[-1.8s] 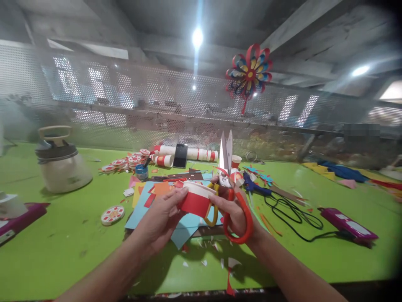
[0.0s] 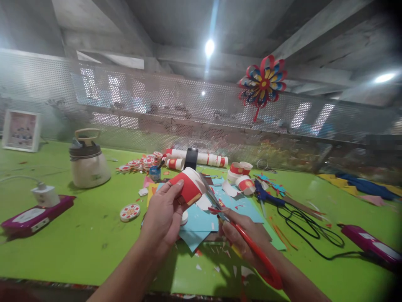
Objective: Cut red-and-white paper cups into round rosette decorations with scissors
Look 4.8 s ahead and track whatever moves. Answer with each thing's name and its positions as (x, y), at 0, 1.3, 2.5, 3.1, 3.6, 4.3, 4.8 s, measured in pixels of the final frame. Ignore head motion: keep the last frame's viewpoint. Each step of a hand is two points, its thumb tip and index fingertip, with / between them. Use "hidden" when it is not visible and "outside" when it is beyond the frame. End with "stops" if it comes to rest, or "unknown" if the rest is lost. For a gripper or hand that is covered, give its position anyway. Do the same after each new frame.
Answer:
red-and-yellow-handled scissors: (229, 222) (233, 229) (234, 229) (235, 228) (242, 217) (272, 225) (272, 225)
red-and-white paper cup wall piece: (189, 186) (191, 189) (201, 197) (204, 202) (199, 201) (158, 206) (160, 222)
left hand: (185, 183)/(185, 179) (193, 183)/(189, 178) (203, 193)/(200, 190) (207, 198)/(205, 191) (202, 196)/(200, 192) (162, 203)/(158, 186) (166, 212)/(165, 199)
right hand: (220, 221)/(212, 220) (222, 228)/(213, 227) (226, 229)/(216, 228) (227, 227)/(218, 229) (233, 214)/(232, 217) (220, 224)/(215, 216) (221, 221)/(222, 227)

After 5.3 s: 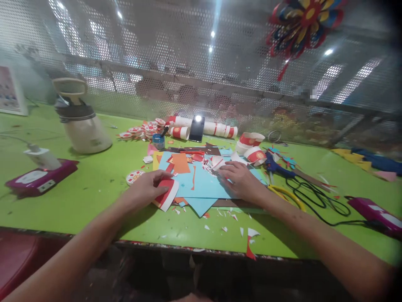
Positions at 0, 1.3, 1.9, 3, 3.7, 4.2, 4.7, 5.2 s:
red-and-white paper cup wall piece: (166, 192) (197, 179) (204, 185) (200, 193) (203, 192) (204, 195) stops
round white paper cup base: (217, 166) (219, 179) (220, 174) (201, 181) (204, 178) stops
left hand: (173, 189)/(175, 180) (199, 180)/(203, 168) (203, 184)/(204, 174) (195, 185)/(197, 190) (204, 187)/(204, 176) (206, 188)/(202, 188) (206, 189)/(205, 178) (204, 189)/(201, 172)
right hand: (222, 177)/(216, 174) (220, 175)/(215, 176) (227, 170)/(223, 172) (209, 193)/(204, 191) (209, 190)/(204, 189) (211, 189)/(209, 185) (220, 183)/(216, 182) (218, 182)/(214, 182)

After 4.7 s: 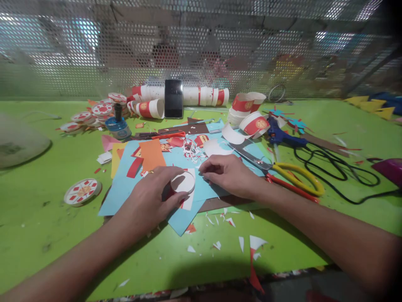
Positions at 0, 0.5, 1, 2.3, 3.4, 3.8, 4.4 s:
left hand: (186, 192)/(184, 174) (184, 190)/(178, 166) (185, 192)/(179, 166) (184, 191)/(175, 163) (182, 190)/(186, 174) (184, 190)/(188, 175) (184, 192)/(185, 185)
right hand: (206, 175)/(201, 175) (204, 176)/(199, 176) (195, 188)/(186, 183) (204, 172)/(195, 173) (237, 101)/(239, 101) (238, 118)/(238, 111) unknown

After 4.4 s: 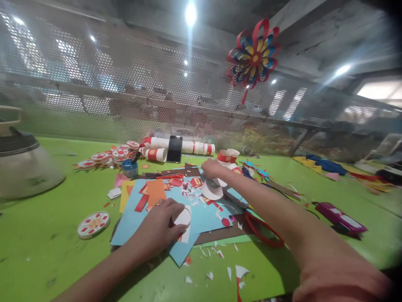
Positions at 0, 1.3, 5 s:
white pen: hidden (210, 194) (175, 184)

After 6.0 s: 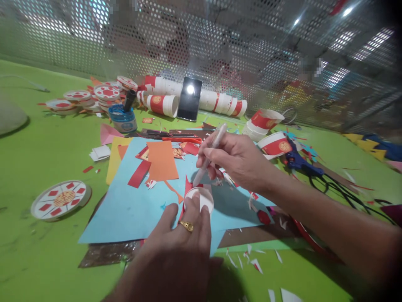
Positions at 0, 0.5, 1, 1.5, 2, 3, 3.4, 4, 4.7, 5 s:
white pen: (210, 155) (228, 161) (245, 179) (275, 189) (294, 213) hidden hidden hidden hidden hidden
left hand: (213, 242)/(210, 207) (220, 250)/(211, 211) (219, 251)/(210, 211) (218, 255)/(208, 216) (208, 244)/(205, 225) (206, 239)/(206, 218) (196, 226)/(199, 224) (195, 215)/(195, 194) (198, 223)/(222, 171) (196, 219)/(218, 170)
right hand: (205, 152)/(203, 158) (218, 164)/(218, 167) (237, 178)/(234, 188) (269, 180)/(264, 187) (295, 209)/(266, 211) (211, 219)/(197, 200) (208, 220)/(197, 205) (203, 225)/(202, 205) (202, 223)/(199, 204) (201, 225)/(200, 208)

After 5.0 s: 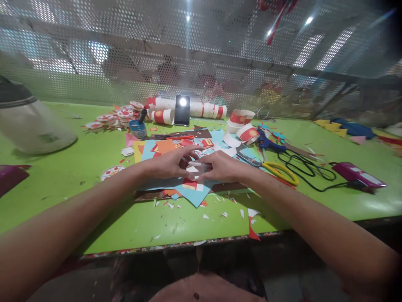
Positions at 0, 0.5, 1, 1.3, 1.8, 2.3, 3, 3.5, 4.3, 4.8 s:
white pen: hidden hidden (244, 150) (221, 193) (200, 206) (192, 205) (187, 205) (192, 207) (210, 207) (221, 194)
left hand: (194, 177)/(204, 149) (194, 177)/(204, 148) (195, 179)/(200, 170) stops
right hand: (197, 179)/(196, 174) (196, 180)/(191, 167) (227, 150)/(224, 168) (205, 196)/(196, 192) (190, 201)/(182, 191) (185, 200)/(180, 190) (179, 197)/(178, 191) (184, 201)/(180, 190) (200, 204)/(193, 195) (210, 195)/(201, 191)

